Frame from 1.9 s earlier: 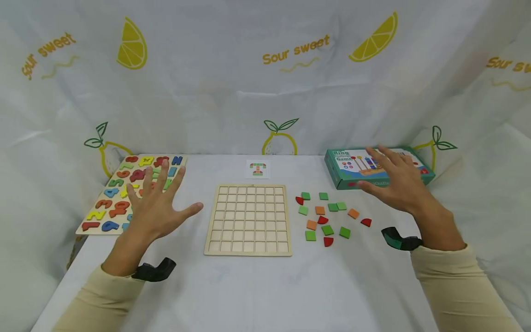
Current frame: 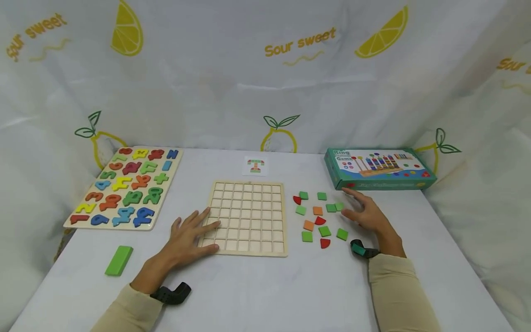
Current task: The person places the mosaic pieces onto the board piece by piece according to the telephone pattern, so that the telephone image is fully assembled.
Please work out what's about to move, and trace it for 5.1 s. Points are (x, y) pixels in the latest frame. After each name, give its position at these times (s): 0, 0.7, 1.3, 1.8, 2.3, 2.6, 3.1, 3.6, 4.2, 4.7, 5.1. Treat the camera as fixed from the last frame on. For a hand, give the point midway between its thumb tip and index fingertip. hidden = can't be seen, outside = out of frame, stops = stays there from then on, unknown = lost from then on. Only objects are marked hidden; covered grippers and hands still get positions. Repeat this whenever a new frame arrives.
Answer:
green square tile: (339, 207) (340, 207) (336, 195) (311, 189) (278, 192) (269, 197) (265, 204) stops
right hand: (348, 200) (348, 208) (343, 197) (318, 191) (285, 194) (276, 199) (272, 205) (271, 207) (291, 190) (332, 192) (356, 199)

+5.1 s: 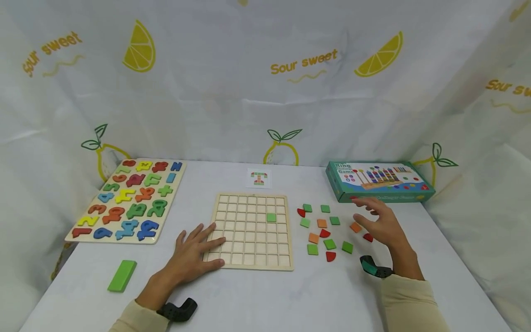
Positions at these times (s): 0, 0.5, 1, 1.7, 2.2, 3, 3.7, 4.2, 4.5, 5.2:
red quarter-circle tile: (368, 237) (368, 237) (369, 235) (370, 224) (356, 206) (313, 195) (280, 199) (272, 204) (272, 206) (271, 209)
right hand: (360, 209) (375, 224) (372, 233) (373, 227) (358, 208) (315, 195) (282, 200) (274, 206) (272, 208) (276, 205)

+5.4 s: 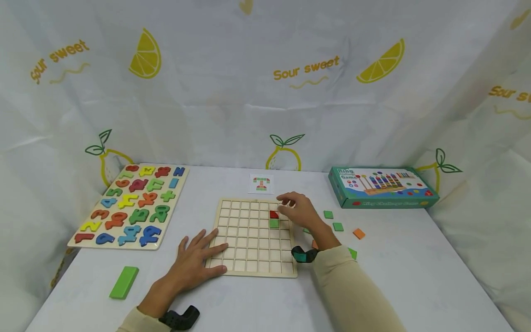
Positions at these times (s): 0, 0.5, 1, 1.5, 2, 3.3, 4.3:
green square tile: (338, 227) (338, 227) (338, 227) (338, 227) (338, 227) (337, 208) (296, 191)
right hand: (284, 204) (307, 195) (330, 200) (341, 206) (343, 218) (343, 210) (302, 193)

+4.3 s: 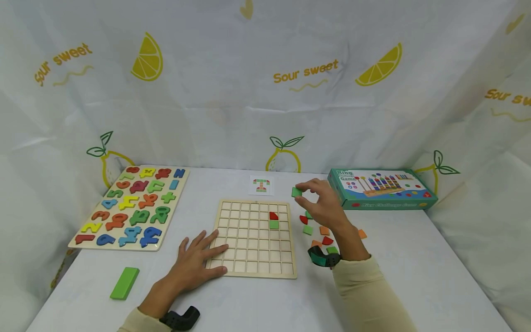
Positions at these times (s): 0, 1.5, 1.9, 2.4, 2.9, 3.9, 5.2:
green square tile: (296, 192) (265, 214) stops
green square tile: (328, 216) (328, 216) (328, 216) (328, 216) (328, 216) (328, 216) (317, 196)
right hand: (302, 194) (270, 215) (269, 215) (283, 200) (317, 196) (333, 214) (322, 199)

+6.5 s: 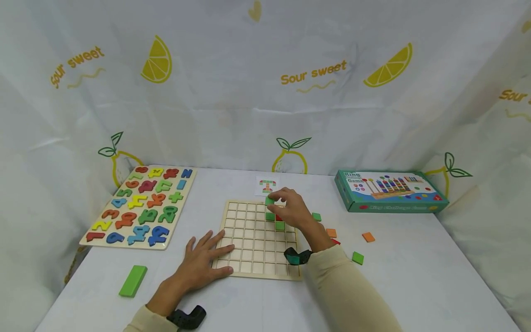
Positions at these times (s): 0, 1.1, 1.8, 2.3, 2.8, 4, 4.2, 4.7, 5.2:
green square tile: (270, 200) (261, 214) stops
green square tile: (316, 217) (316, 217) (316, 217) (316, 217) (316, 217) (321, 213) (322, 209) (313, 198) (286, 194)
right hand: (274, 203) (264, 215) (287, 201) (313, 201) (324, 207) (325, 216) (326, 212) (318, 201) (290, 197)

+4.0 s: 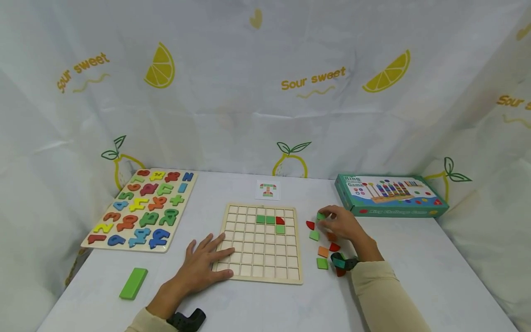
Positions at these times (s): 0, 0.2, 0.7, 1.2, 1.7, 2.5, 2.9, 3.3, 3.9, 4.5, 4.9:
green square tile: (321, 217) (321, 213) (313, 201) (286, 196) (260, 204) (251, 217) stops
right hand: (325, 219) (326, 215) (317, 204) (290, 200) (263, 206) (254, 217) (256, 215) (269, 203) (309, 197) (319, 211) (320, 220)

